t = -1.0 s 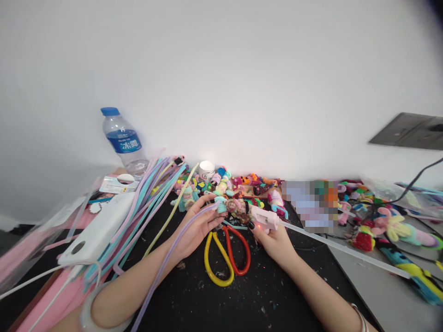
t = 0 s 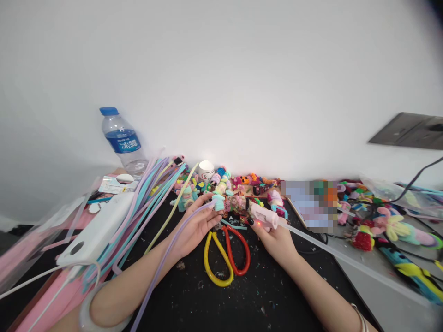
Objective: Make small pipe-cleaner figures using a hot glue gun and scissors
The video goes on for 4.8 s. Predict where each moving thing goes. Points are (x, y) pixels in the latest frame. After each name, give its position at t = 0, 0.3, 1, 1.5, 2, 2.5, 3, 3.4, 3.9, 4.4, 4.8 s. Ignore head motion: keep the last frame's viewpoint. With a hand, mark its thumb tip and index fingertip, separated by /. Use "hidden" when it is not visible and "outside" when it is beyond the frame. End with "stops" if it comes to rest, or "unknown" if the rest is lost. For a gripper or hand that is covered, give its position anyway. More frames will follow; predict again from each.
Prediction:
pink hot glue gun: (263, 216) (258, 202) (254, 207) stops
mint pipe-cleaner figure with long lavender stem: (218, 202) (218, 202) (231, 217) (233, 219) (233, 221) (234, 223) (233, 223) (233, 225) (233, 233) (235, 249) (240, 239)
left hand: (214, 207)/(212, 196) (217, 206)/(214, 195) (228, 221)/(229, 211) (230, 223)/(230, 213) (228, 220)/(229, 212) (229, 222)/(233, 214) (229, 221)/(233, 213) (229, 225)/(231, 217) (228, 232)/(229, 222) (230, 246)/(234, 240) (236, 239)/(238, 231)
right hand: (253, 220)/(250, 220) (262, 214)/(263, 199) (238, 239)/(230, 230) (247, 235)/(238, 234) (248, 233)/(241, 233) (248, 235)/(241, 235) (248, 234)/(241, 234) (249, 237)/(245, 233) (251, 231)/(250, 234) (245, 235)/(242, 242) (248, 225)/(248, 226)

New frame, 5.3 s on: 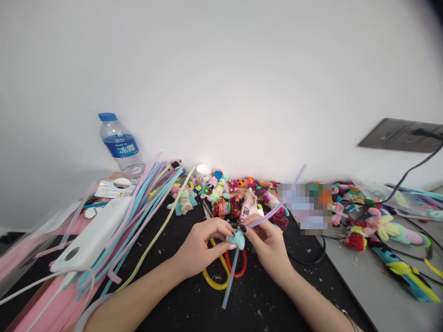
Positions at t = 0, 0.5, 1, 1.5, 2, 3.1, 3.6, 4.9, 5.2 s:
mint pipe-cleaner figure with long lavender stem: (237, 240) (233, 236) (225, 224) (228, 223) (229, 223) (230, 226) (230, 231) (232, 233) (230, 224)
left hand: (234, 245)/(232, 239) (229, 242)/(232, 234) (223, 230)/(219, 225) (226, 229)/(219, 222) (226, 226)/(219, 220) (229, 234)/(221, 221) (229, 238)/(224, 226) (230, 236)/(225, 226) (227, 226)/(223, 219)
right hand: (244, 227)/(242, 227) (246, 230)/(242, 231) (238, 236)/(232, 239) (239, 232)/(237, 238) (238, 235)/(238, 242) (238, 238)/(233, 242) (238, 240)/(231, 224) (236, 241)/(232, 228) (240, 237)/(241, 238)

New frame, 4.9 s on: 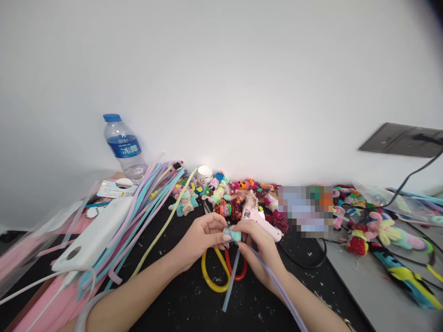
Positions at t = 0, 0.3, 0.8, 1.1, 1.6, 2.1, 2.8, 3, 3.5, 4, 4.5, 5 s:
mint pipe-cleaner figure with long lavender stem: (233, 235) (231, 226) (232, 228) (232, 231) (232, 233) (232, 233) (233, 238) (231, 235) (232, 237) stops
left hand: (232, 237)/(226, 228) (228, 228)/(225, 221) (231, 236)/(227, 221) (231, 237)/(228, 225) (232, 236)/(229, 227) (232, 238)/(228, 228) (232, 239)/(229, 233) (232, 235)/(228, 231) (232, 234)/(228, 232) (230, 235)/(226, 234) (230, 241)/(224, 232) (231, 243)/(224, 233)
right hand: (237, 242)/(233, 230) (241, 239)/(242, 240) (246, 230)/(248, 245) (247, 227)/(244, 234) (244, 230)/(232, 228) (242, 231)/(233, 229) (242, 235)/(232, 236) (236, 241)/(232, 236) (234, 242)/(233, 238) (233, 244)/(232, 241) (236, 242)/(237, 234) (235, 243)/(234, 238)

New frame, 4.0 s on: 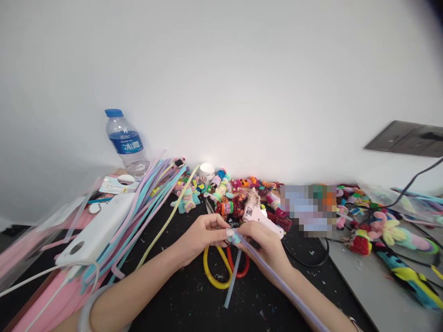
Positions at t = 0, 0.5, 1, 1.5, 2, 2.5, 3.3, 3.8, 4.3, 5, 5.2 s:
mint pipe-cleaner figure with long lavender stem: (234, 237) (235, 233) (235, 236) (234, 232) (233, 234) (233, 236) (233, 237) (233, 236) (230, 226) (238, 243) (236, 233)
left hand: (233, 233)/(228, 232) (233, 238)/(226, 229) (233, 240)/(226, 231) (234, 234)/(225, 228) (232, 232)/(224, 227) (232, 235)/(224, 229) (232, 236)/(225, 230) (233, 234)/(225, 228) (229, 223)/(224, 220) (238, 247)/(234, 221) (236, 235)/(233, 224)
right hand: (236, 241)/(235, 238) (239, 240)/(239, 231) (238, 240)/(237, 236) (239, 238)/(234, 230) (239, 237)/(234, 231) (239, 239)/(233, 235) (238, 240)/(234, 237) (240, 242)/(233, 231) (243, 238)/(238, 221) (248, 222)/(247, 226) (247, 223)/(250, 235)

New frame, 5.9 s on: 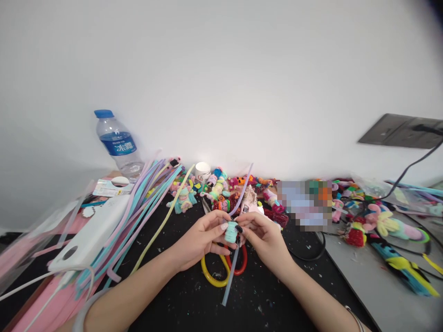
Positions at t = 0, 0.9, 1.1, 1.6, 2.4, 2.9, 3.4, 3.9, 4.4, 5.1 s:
left hand: (228, 224)/(231, 222) (231, 230)/(231, 223) (230, 226)/(229, 220) (233, 230)/(231, 226) (230, 228)/(232, 223) (231, 228)/(231, 221) (228, 229)/(230, 222) (231, 234)/(232, 226) stops
right hand: (241, 228)/(238, 222) (240, 229)/(231, 227) (242, 228)/(233, 226) (240, 235)/(233, 239) (243, 233)/(238, 236) (241, 233)/(232, 232) (242, 229)/(239, 233) (239, 233)/(237, 238) stops

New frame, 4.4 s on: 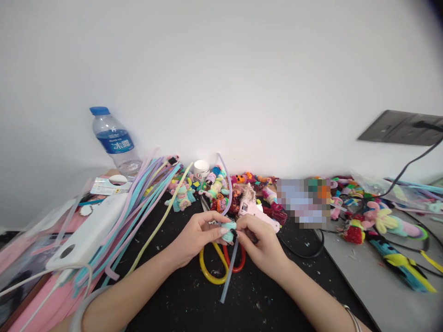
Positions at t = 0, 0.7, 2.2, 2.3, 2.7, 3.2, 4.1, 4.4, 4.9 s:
mint pipe-cleaner figure with long lavender stem: (228, 231) (228, 229) (224, 223) (224, 223) (224, 223) (227, 229) (227, 221) stops
left hand: (230, 230)/(231, 225) (229, 230)/(232, 223) (224, 229)/(223, 217) (224, 228)/(223, 216) (226, 229)/(226, 221) (233, 232)/(228, 232) (226, 221)/(221, 223) stops
right hand: (238, 231)/(238, 238) (237, 231)/(236, 236) (237, 228)/(230, 231) (236, 229)/(229, 231) (238, 229)/(232, 225) (236, 225)/(233, 224) (237, 230)/(236, 236) (237, 233)/(231, 232) (238, 235)/(237, 238)

